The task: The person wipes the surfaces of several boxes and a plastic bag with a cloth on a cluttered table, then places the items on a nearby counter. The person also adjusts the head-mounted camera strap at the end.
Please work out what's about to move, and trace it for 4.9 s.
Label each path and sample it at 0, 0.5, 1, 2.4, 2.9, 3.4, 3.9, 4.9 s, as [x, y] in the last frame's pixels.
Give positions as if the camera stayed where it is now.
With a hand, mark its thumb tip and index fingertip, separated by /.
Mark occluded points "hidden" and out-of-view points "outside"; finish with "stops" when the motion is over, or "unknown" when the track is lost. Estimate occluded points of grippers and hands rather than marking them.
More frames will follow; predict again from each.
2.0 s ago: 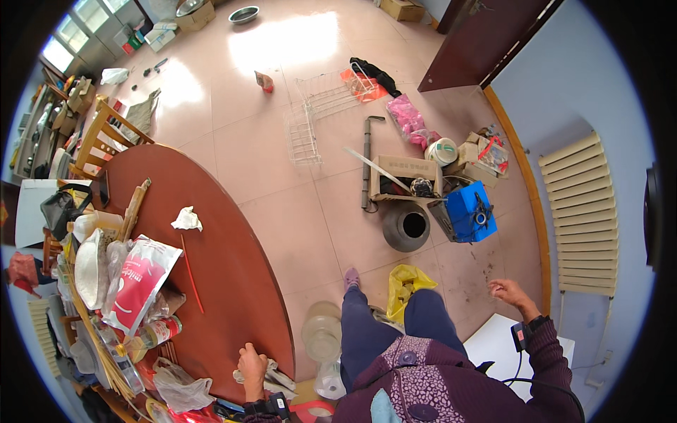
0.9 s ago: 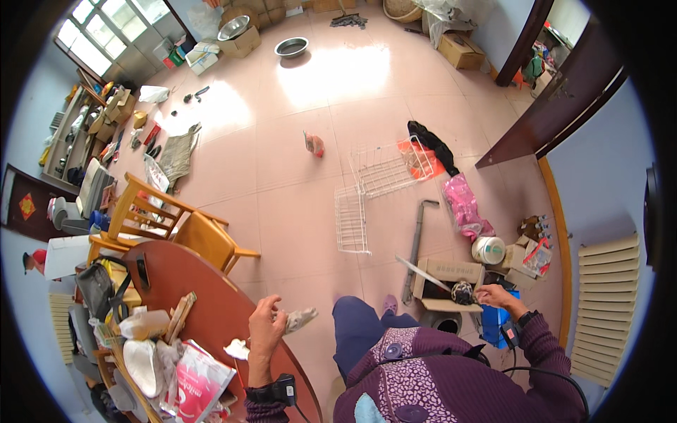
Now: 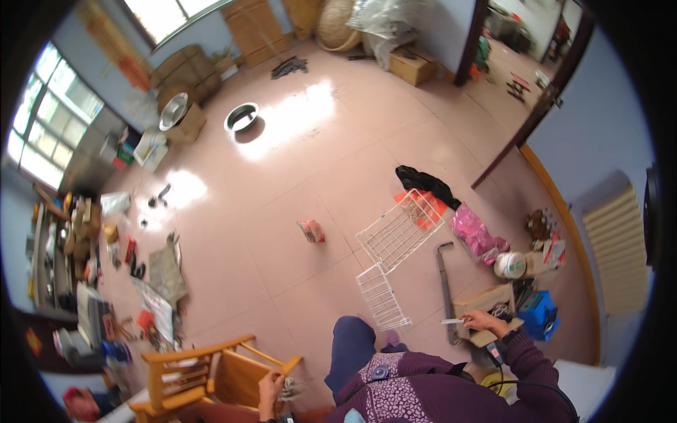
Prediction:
grey wiping cloth: [288, 389] [243, 321] [307, 211] [445, 125] [481, 101] [511, 98] [531, 87] [610, 102]
left hand: [282, 376]/[279, 374] [244, 300]/[243, 308] [296, 199]/[299, 201] [369, 79]/[371, 84] [399, 77]/[398, 82] [467, 62]/[467, 64] [468, 66]/[465, 68] [519, 70]/[517, 71]
right hand: [464, 327]/[459, 320] [417, 315]/[415, 306] [400, 260]/[401, 255] [449, 108]/[448, 114] [485, 87]/[485, 93] [516, 88]/[516, 92] [536, 81]/[535, 84] [613, 100]/[613, 102]

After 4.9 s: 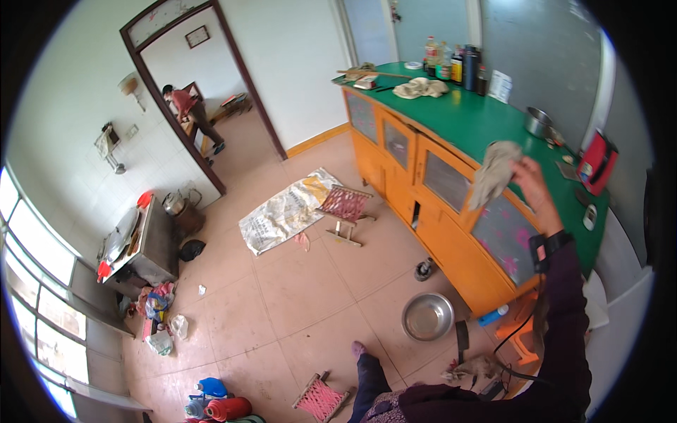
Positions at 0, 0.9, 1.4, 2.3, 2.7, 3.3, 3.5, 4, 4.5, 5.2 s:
grey wiping cloth: [494, 172] [509, 174] hidden hidden hidden hidden hidden hidden hidden hidden
left hand: outside [290, 312]/[300, 320] [294, 271]/[293, 278] [227, 187]/[234, 191] [222, 158]/[224, 155] [214, 144]/[217, 143] [215, 141]/[218, 141] [217, 127]/[217, 125] [215, 120]/[215, 121] [213, 116]/[214, 117]
right hand: [514, 164]/[507, 161] [400, 265]/[402, 276] [335, 216]/[340, 230] [270, 145]/[270, 153] [241, 136]/[240, 139] [221, 133]/[221, 136] [220, 133]/[219, 136] [222, 122]/[221, 126] [219, 118]/[219, 120] [218, 112]/[218, 113]

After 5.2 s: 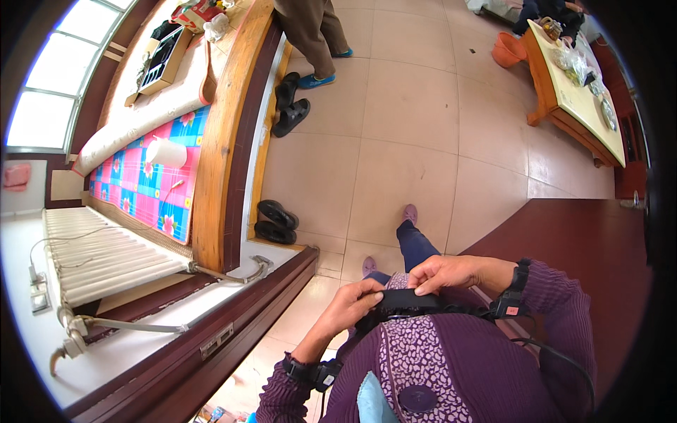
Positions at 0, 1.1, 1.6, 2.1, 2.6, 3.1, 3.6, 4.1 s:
left hand: [382, 296]/[385, 295] [380, 104]/[384, 97] [451, 45]/[453, 43] [492, 34]/[500, 38] outside outside outside outside
right hand: [415, 294]/[413, 296] [482, 104]/[471, 105] [510, 66]/[496, 65] [517, 42]/[510, 42] [496, 7]/[495, 9] outside outside outside

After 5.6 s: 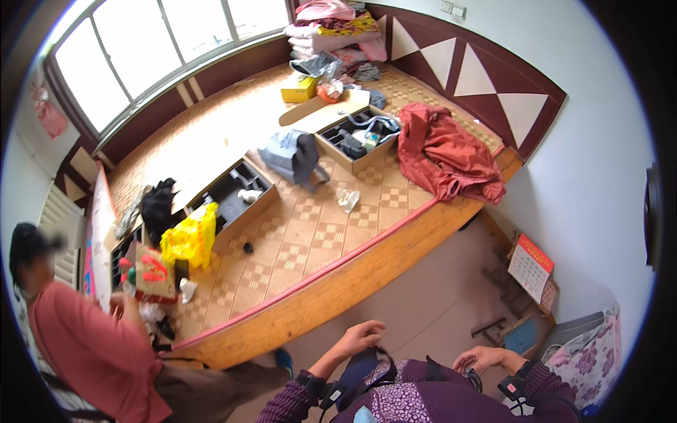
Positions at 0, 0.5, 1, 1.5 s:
left hand: [381, 340]/[387, 331] [356, 330]/[360, 325] [378, 288]/[377, 281] [391, 282]/[387, 272]
right hand: [467, 376]/[455, 370] [472, 320]/[453, 321] [462, 236]/[453, 237] [420, 199]/[411, 198]

